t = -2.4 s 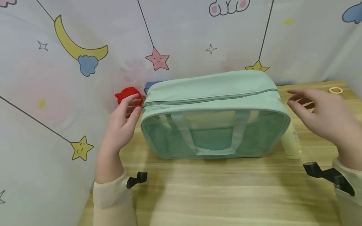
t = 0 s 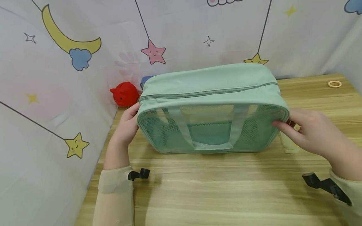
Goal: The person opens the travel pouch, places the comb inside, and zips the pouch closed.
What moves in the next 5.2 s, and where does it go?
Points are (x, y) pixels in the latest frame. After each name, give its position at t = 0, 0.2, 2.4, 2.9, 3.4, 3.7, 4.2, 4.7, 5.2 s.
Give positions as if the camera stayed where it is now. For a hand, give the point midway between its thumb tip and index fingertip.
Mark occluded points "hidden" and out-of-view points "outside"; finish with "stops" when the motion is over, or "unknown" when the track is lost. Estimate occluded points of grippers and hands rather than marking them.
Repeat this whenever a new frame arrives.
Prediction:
left hand: (147, 107) (142, 106) (147, 137) (146, 137) (147, 136) (147, 136) (145, 137) stops

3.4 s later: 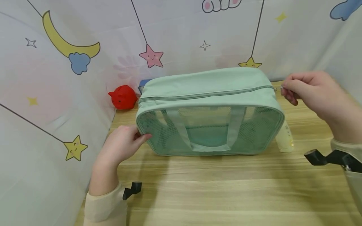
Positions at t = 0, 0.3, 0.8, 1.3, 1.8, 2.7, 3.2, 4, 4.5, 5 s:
mint green travel pouch: (209, 112) (209, 112) (208, 114) (206, 114) (203, 112) (203, 109) (203, 107) (201, 106) stops
left hand: (146, 137) (146, 137) (144, 138) (143, 137) (142, 137) (145, 137) (144, 136) (144, 127) (139, 123) (141, 124)
right hand: (277, 89) (268, 84) (245, 88) (243, 91) (235, 88) (233, 83) (224, 79) (210, 74) (208, 73) (192, 77)

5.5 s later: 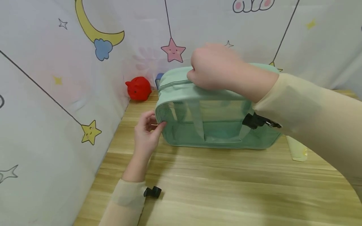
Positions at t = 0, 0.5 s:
right hand: (198, 74) (180, 72)

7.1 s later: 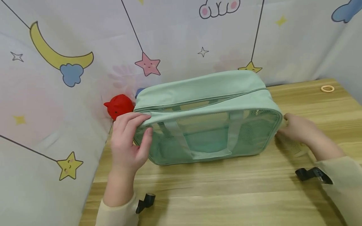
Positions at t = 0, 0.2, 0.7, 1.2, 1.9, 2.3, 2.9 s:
pale yellow comb: hidden (290, 126) (275, 64) (201, 89) (203, 105) (208, 124) hidden

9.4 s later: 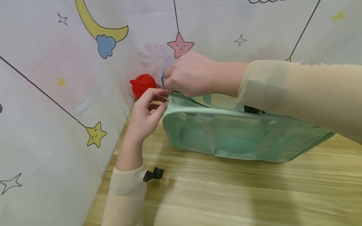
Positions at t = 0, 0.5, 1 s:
right hand: (172, 91) (174, 93) (185, 91)

